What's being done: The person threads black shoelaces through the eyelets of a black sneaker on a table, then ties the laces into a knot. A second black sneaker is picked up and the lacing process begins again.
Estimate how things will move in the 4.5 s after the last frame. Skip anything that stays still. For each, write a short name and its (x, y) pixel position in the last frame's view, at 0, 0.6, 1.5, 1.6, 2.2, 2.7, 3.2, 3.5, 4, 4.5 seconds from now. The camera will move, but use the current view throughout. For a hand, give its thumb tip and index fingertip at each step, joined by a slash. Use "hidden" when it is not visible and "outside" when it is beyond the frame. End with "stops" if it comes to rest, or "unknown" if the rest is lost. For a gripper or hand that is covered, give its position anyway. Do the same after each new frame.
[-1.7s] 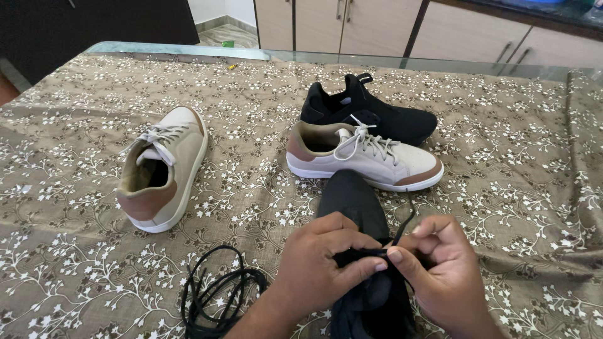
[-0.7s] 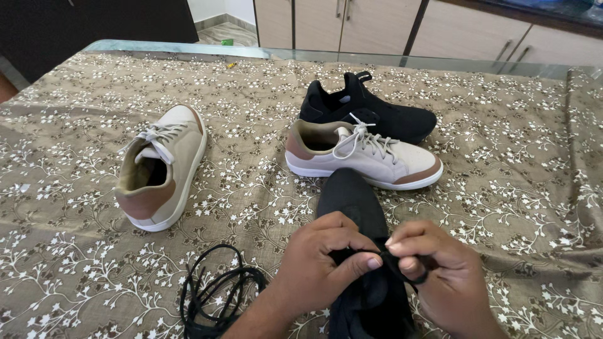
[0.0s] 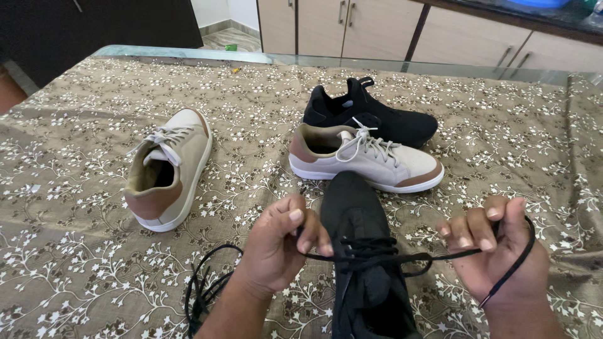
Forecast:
black shoelace: (382, 258) (369, 258) (370, 255) (370, 256) (370, 254) (369, 254) (371, 254) (371, 254) (370, 253) (381, 249)
left hand: (296, 209)/(294, 224) (309, 207)/(302, 219) (335, 249)/(326, 251) (339, 268)/(328, 258) (314, 215)/(322, 239) (281, 202)/(304, 204) (295, 207)/(316, 195) (306, 205)/(322, 207) (330, 218)/(348, 218) (368, 253)/(369, 240)
right hand: (524, 198)/(495, 218) (492, 205)/(482, 208) (427, 232)/(417, 243) (416, 254)/(412, 260) (490, 213)/(472, 250) (491, 214)/(475, 233) (476, 210)/(459, 230) (478, 208)/(464, 233) (446, 225)/(426, 231) (413, 247)/(401, 237)

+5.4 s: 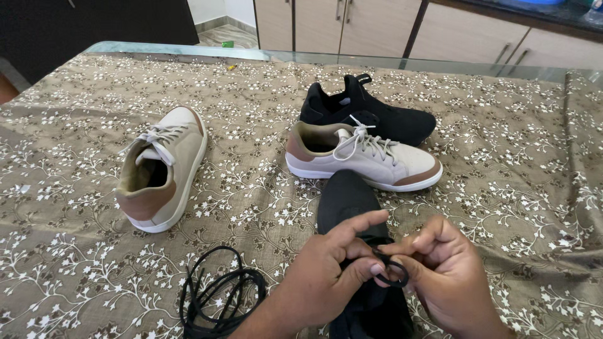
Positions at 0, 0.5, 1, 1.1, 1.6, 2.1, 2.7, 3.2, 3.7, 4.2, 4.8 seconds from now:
black shoelace: (384, 262) (382, 257) (375, 250) (373, 249) (376, 251) (378, 256) (381, 252) (374, 252) (375, 256) stops
left hand: (376, 266)/(379, 218) (377, 256)/(379, 251) (367, 246)/(360, 248) (365, 245)/(358, 249) (377, 259)/(372, 247) (371, 248)/(365, 248) (367, 246)/(361, 250) (338, 250)/(329, 250) (329, 246)/(323, 249) (328, 253)/(319, 252) (355, 278)/(356, 249)
right hand: (406, 259)/(421, 247) (392, 272)/(386, 242) (387, 265)/(396, 229) (383, 264)/(380, 245) (383, 262)/(376, 261) (381, 275)/(380, 267) (407, 259)/(403, 251) (438, 228)/(427, 223) (424, 228)/(415, 227) (426, 237)/(417, 235) (423, 239)/(412, 233)

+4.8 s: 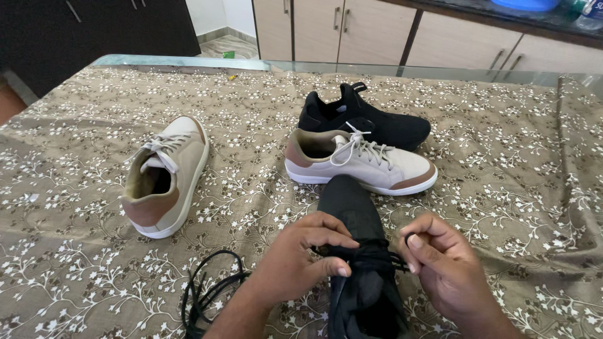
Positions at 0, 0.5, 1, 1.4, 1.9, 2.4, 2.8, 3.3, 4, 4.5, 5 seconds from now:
left hand: (350, 275)/(350, 248) (339, 254)/(326, 248) (339, 267)/(341, 244) (337, 264)/(341, 237) (334, 261)/(339, 233) (319, 275)/(332, 250) (336, 265)/(347, 243) (338, 254)/(345, 257) (331, 241)/(340, 247) (331, 245)/(338, 255) (321, 230)/(333, 235)
right hand: (414, 238)/(404, 233) (414, 244)/(411, 240) (411, 248)/(408, 245) (415, 247)/(407, 243) (418, 246)/(408, 244) (415, 252)/(401, 258) (415, 255)/(402, 256) (417, 241)/(404, 248) (418, 240)/(409, 246) (435, 246)/(425, 252) (465, 242)/(447, 246)

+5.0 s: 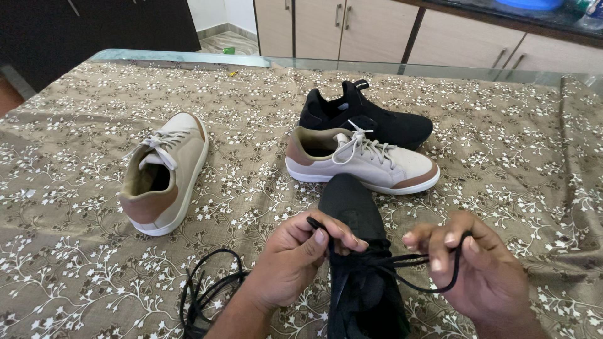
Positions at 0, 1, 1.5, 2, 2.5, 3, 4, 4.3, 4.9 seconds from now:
left hand: (324, 230)/(336, 236) (377, 273)/(363, 238) (373, 259)/(365, 251) (372, 270)/(367, 261) (374, 276)/(366, 265) (375, 267)/(368, 258) (358, 255)/(353, 251) (337, 245)/(332, 243) (320, 230)/(317, 228)
right hand: (470, 245)/(452, 248) (388, 268)/(379, 259) (387, 282)/(386, 264) (396, 256)/(395, 248) (390, 256)/(393, 252) (392, 258)/(387, 276) (396, 277)/(397, 269) (435, 299)/(422, 286) (460, 294)/(451, 287)

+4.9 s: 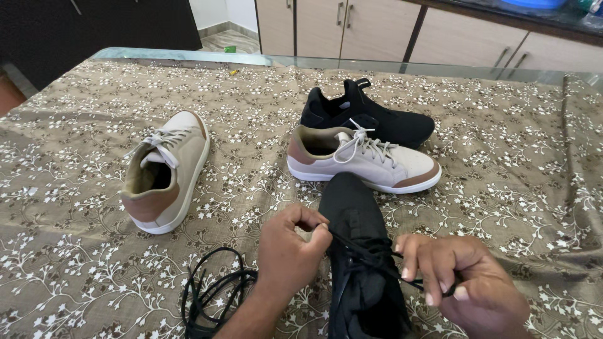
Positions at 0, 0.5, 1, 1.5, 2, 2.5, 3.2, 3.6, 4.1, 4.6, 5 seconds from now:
black sneaker: (363, 259) (363, 259) (364, 267) (365, 271) (361, 267) (311, 255) (254, 167) (246, 161) stops
black shoelace: (367, 257) (367, 256) (366, 259) (366, 259) (366, 259) (310, 243) (252, 152) (247, 145) stops
left hand: (321, 229)/(318, 227) (316, 224)/(315, 223) (350, 240)/(352, 207) (330, 284)/(332, 239) (373, 330)/(352, 283) (325, 311)/(303, 287) (262, 207)/(237, 177) (320, 205)/(311, 187) (337, 124)/(325, 108) (320, 110)/(322, 98) (318, 104)/(319, 100)
right hand: (461, 293)/(452, 286) (467, 292)/(457, 288) (384, 263)/(370, 208) (432, 221)/(396, 197) (402, 233)/(375, 209) (418, 221)/(385, 207) (407, 224)/(379, 211) (416, 233)/(394, 206) (413, 218)/(397, 206) (405, 217)/(397, 210) (405, 217)/(397, 209)

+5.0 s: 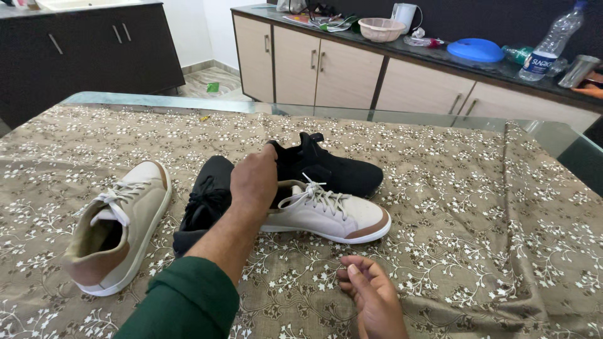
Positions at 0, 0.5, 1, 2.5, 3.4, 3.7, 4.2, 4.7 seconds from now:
black sneaker: (323, 169) (348, 143) (372, 239) (301, 323) (296, 331) (296, 325) stops
black shoelace: hidden hidden hidden hidden (179, 334) (238, 268) (287, 305) (284, 266)
left hand: (269, 162)/(271, 157) (276, 142)/(275, 140) (294, 291)/(298, 279) outside (200, 327)/(207, 298) (259, 262)/(264, 246) (295, 307)/(297, 295) (256, 263)/(261, 253)
right hand: (354, 269)/(349, 260) (368, 267)/(378, 241) (425, 283)/(411, 250) (323, 303)/(319, 271) outside outside (320, 335)/(306, 320) (436, 260)/(451, 248)

